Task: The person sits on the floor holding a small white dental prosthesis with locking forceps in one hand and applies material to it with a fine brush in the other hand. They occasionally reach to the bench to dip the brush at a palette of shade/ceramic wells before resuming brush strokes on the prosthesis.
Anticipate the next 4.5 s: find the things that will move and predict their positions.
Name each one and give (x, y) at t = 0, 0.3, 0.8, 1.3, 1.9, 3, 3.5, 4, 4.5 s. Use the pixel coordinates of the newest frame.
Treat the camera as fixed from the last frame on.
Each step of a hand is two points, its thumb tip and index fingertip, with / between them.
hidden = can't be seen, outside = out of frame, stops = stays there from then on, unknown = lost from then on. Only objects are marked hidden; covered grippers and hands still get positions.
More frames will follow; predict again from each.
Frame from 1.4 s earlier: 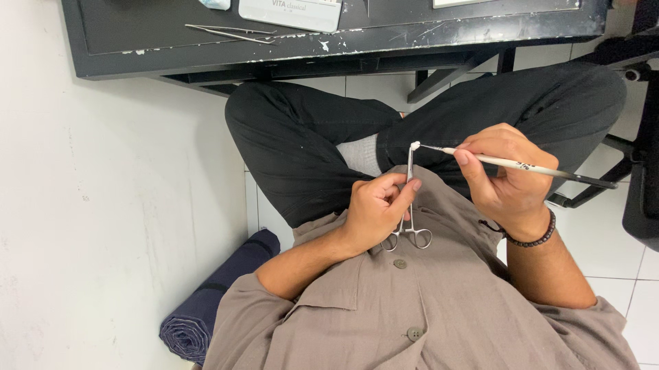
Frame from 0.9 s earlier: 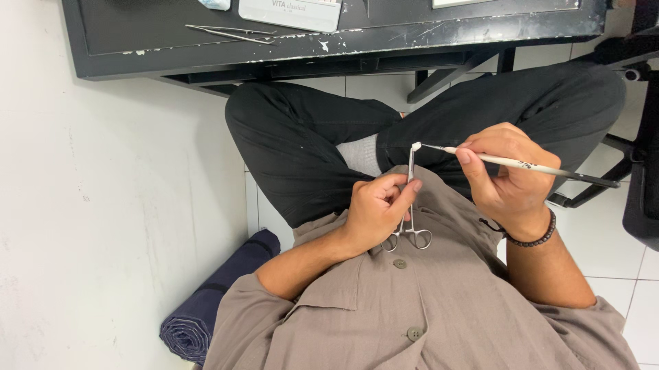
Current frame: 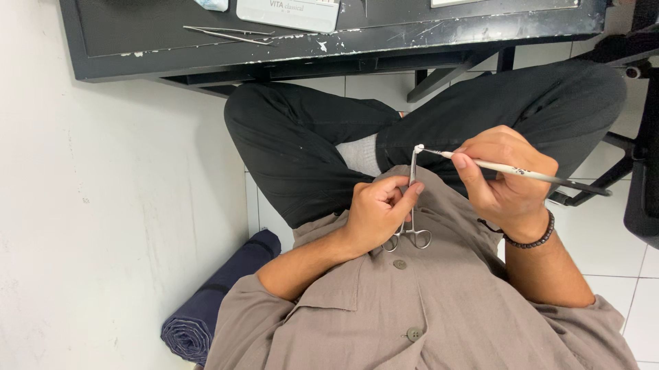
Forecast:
steel locking forceps with white dental crown: (412, 197) (411, 198) (413, 198) (412, 198) (413, 202) (413, 216) (400, 218) (401, 214) (398, 208)
fine white brush with black end: (515, 171) (510, 174) (518, 167) (522, 167) (541, 168) outside outside outside outside
left hand: (419, 189)/(419, 190) (420, 189)/(420, 190) (420, 187)/(423, 188) (420, 186)/(423, 189) (416, 184)/(428, 191) (417, 211)/(428, 206) (403, 216)/(411, 216) (404, 213)/(414, 214) (401, 207)/(410, 206)
right hand: (456, 148)/(464, 155) (451, 153)/(461, 159) (458, 149)/(467, 155) (459, 147)/(469, 155) (474, 144)/(483, 152) outside outside outside outside

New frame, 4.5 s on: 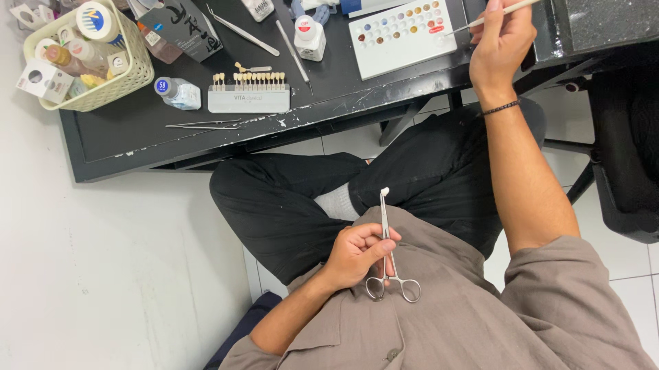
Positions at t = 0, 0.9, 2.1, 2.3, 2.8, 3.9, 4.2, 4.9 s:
steel locking forceps with white dental crown: (387, 246) (392, 230) (392, 233) (392, 234) (377, 214) (373, 223) (354, 211) (363, 231)
fine white brush with black end: (512, 8) (481, 188) (488, 195) (488, 194) (523, 216) (546, 195) (520, 177) (464, 198)
left hand: (389, 243)/(398, 241) (400, 233)/(405, 225) (401, 236)/(405, 227) (402, 237)/(406, 227) (373, 214)/(372, 199) (367, 216)/(366, 209) (349, 197)/(357, 217) (362, 208)/(362, 245)
right hand: outside/(489, 7) (430, 176)/(436, 175) (436, 181)/(441, 183) (436, 182)/(441, 183) (474, 203)/(479, 200) (518, 188)/(513, 191) (486, 173)/(488, 174) (413, 181)/(421, 178)

